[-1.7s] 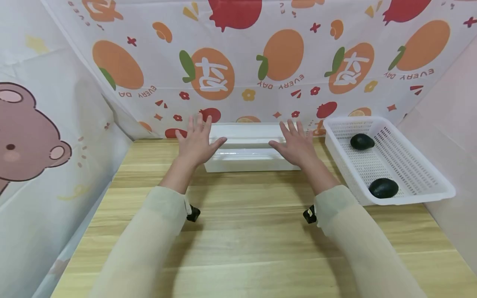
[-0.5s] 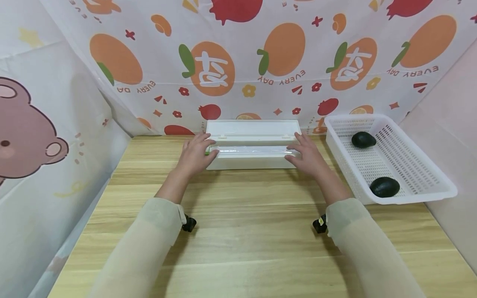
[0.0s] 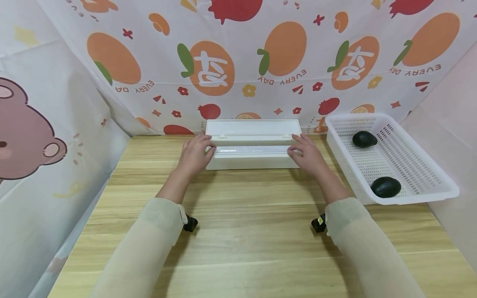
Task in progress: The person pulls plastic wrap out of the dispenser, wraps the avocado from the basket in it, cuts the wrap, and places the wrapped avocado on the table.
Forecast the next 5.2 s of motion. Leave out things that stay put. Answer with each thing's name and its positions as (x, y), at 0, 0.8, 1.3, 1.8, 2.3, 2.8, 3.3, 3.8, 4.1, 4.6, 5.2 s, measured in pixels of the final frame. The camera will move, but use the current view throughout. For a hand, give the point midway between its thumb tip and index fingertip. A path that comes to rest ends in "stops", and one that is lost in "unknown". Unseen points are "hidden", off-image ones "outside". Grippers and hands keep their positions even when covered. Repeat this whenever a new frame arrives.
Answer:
clear plastic wrap sheet: (252, 150) (254, 148) (254, 146) (254, 144) (255, 143) (255, 140) (255, 137) (255, 135) (255, 134) (255, 132) (256, 127)
left hand: (202, 149) (201, 143) (202, 140) (203, 136) (202, 131) (200, 129) (199, 123) (198, 117) (198, 115) (196, 110) (195, 102)
right hand: (276, 152) (280, 145) (279, 140) (280, 136) (282, 131) (284, 127) (286, 123) (289, 118) (289, 116) (290, 111) (293, 104)

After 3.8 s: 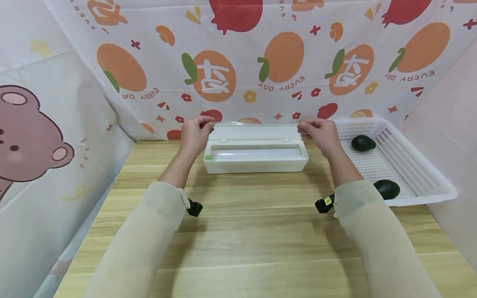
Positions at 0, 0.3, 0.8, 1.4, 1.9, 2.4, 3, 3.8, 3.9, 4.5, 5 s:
clear plastic wrap sheet: (256, 138) (256, 137) (256, 135) (256, 131) (256, 126) (257, 125) (256, 120) (258, 114) (258, 113) (258, 107) (258, 103)
left hand: (201, 122) (201, 119) (199, 115) (198, 107) (197, 100) (197, 94) (198, 83) (197, 73) (197, 72) (195, 61) (192, 52)
right hand: (288, 122) (288, 120) (289, 116) (292, 108) (293, 101) (292, 95) (291, 86) (296, 76) (297, 74) (300, 64) (304, 55)

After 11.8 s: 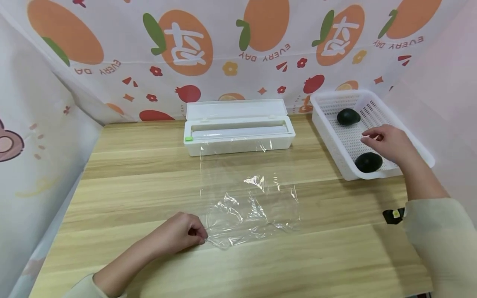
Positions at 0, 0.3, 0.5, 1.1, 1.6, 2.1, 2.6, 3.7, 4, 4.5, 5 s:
dark green avocado: (368, 162) (368, 162) (368, 162) (367, 163) (365, 164) (363, 140) (328, 145) (252, 201) (248, 207) (246, 211) (244, 211)
right hand: (350, 138) (353, 151) (352, 157) (349, 160) (348, 165) (351, 136) (312, 143) (239, 202) (235, 208) (232, 212) (233, 211)

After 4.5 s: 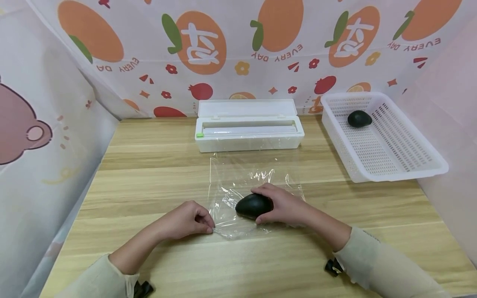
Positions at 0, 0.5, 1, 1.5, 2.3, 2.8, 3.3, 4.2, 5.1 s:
clear plastic wrap sheet: (254, 188) (254, 189) (254, 188) (254, 188) (255, 188) (255, 188) (254, 184) (254, 179) (253, 176)
left hand: (199, 233) (200, 232) (200, 231) (199, 235) (199, 234) (198, 232) (197, 220) (198, 203) (219, 198)
right hand: (240, 206) (241, 206) (242, 205) (242, 203) (282, 231) (283, 232) (285, 221) (249, 210) (245, 200)

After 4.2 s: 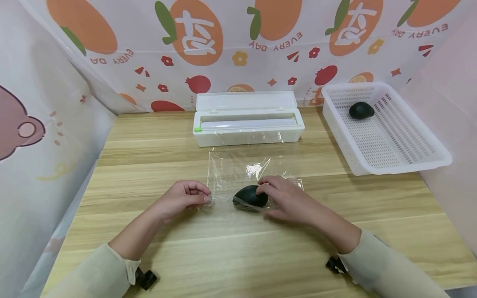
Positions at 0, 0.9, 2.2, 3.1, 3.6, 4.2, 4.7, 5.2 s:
clear plastic wrap sheet: (253, 174) (252, 170) (251, 167) (252, 163) (252, 162) stops
dark green avocado: (250, 197) (249, 193) (249, 190) (251, 186) (251, 184) (250, 182) stops
left hand: (196, 199) (217, 193) (231, 184) (235, 187) (235, 184) (233, 179) (237, 184) (234, 179)
right hand: (247, 205) (244, 195) (244, 188) (243, 178) (242, 177) (243, 181) (242, 177) (242, 174)

